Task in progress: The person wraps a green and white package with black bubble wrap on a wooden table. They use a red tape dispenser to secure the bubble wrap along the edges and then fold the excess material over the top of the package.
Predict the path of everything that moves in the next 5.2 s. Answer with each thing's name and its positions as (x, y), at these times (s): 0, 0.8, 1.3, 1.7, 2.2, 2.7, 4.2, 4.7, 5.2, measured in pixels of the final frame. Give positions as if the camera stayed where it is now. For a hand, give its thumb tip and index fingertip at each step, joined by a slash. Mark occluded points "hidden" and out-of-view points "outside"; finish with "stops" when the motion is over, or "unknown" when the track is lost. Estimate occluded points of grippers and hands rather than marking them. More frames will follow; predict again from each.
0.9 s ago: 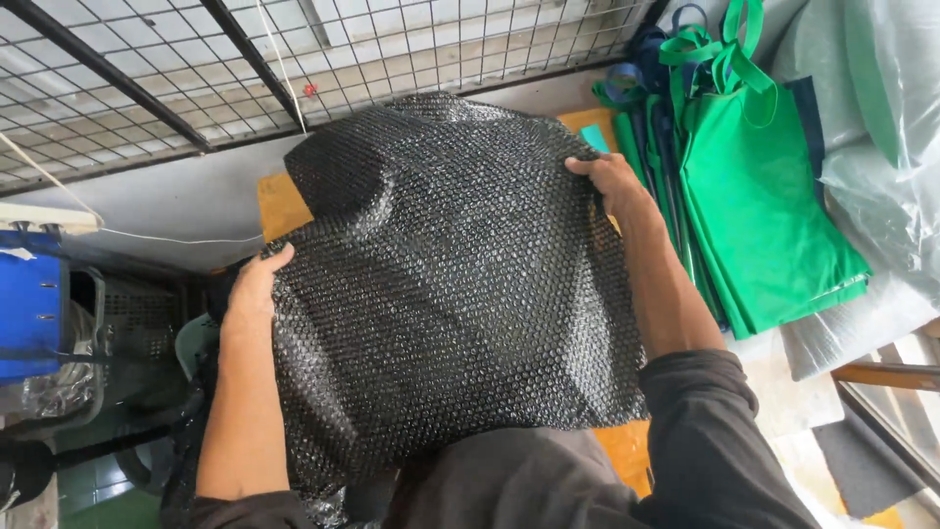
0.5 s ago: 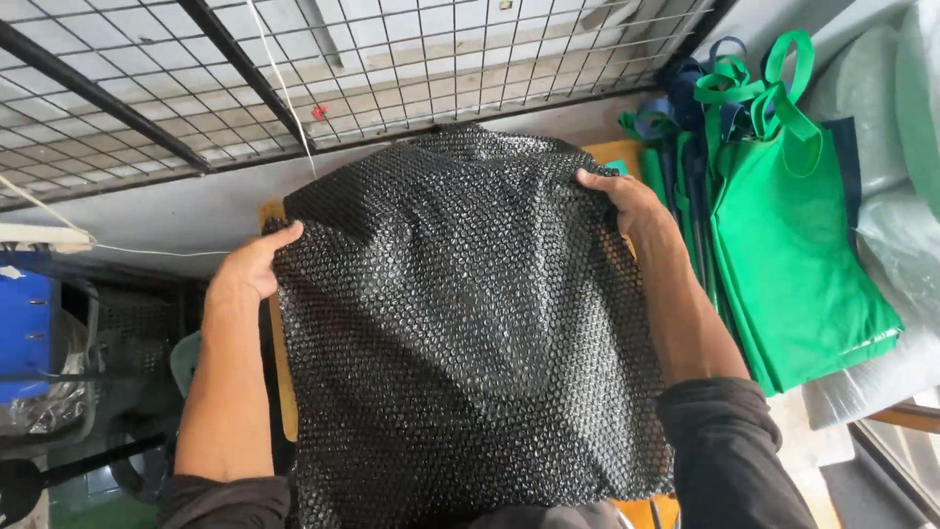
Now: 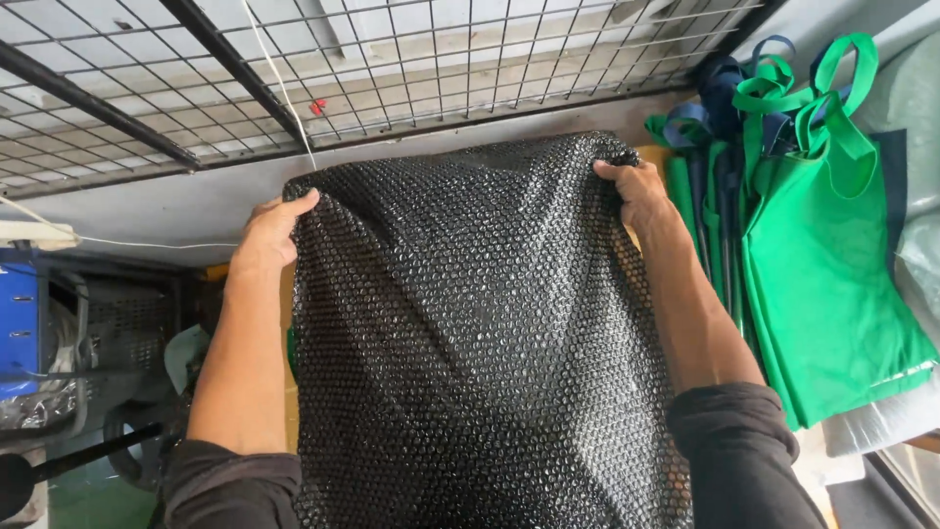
black bubble wrap sheet: (477, 338) (481, 334) (485, 329) (440, 257) (455, 352) (445, 325) (451, 348) (455, 325) (446, 318)
left hand: (323, 195)/(293, 200) (366, 165)/(325, 179) (329, 159)/(281, 173) outside (305, 518)/(289, 523) outside/(316, 511) (300, 425)/(291, 411) (301, 393)/(291, 389) (295, 385)/(285, 377)
right hand: (585, 164)/(600, 161) (595, 153)/(598, 156) (619, 140)/(619, 136) outside (644, 436)/(642, 429) (609, 478)/(618, 459) (623, 364)/(622, 349) (598, 346)/(599, 334) (604, 355)/(621, 342)

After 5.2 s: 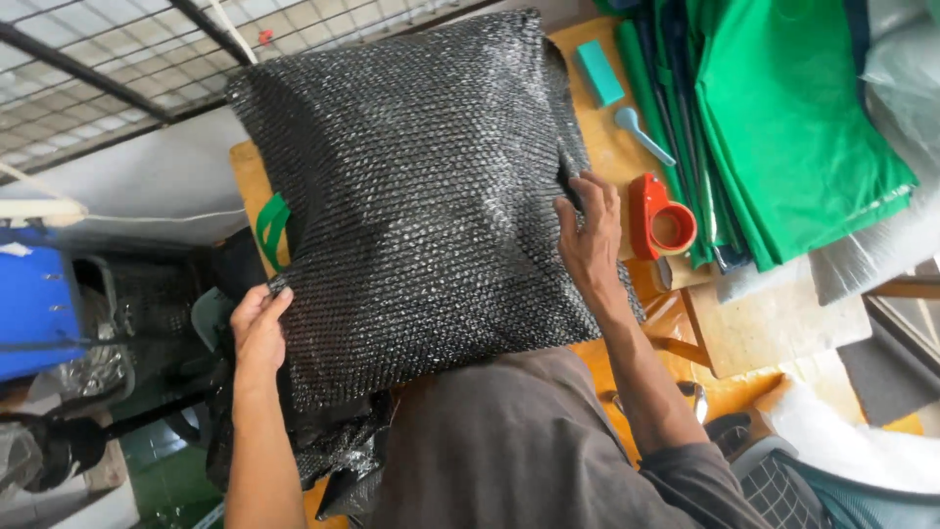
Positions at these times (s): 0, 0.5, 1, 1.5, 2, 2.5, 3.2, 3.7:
black bubble wrap sheet: (423, 213) (412, 215) (404, 208) (392, 221) (409, 220) (418, 218) (423, 210) (432, 196)
left hand: (293, 288)/(284, 282) (279, 278)/(274, 266) (310, 245)/(308, 243) (289, 295)/(257, 265) (284, 278)/(276, 282) (322, 404)/(311, 373) (384, 264)/(366, 238) (430, 225)/(414, 212)
right hand: (558, 198)/(572, 181) (371, 275)/(358, 241) (366, 279)/(361, 243) (364, 281)/(355, 246) (428, 233)/(427, 202) (433, 229)/(440, 206) (430, 223)/(437, 205) (431, 209)/(447, 205)

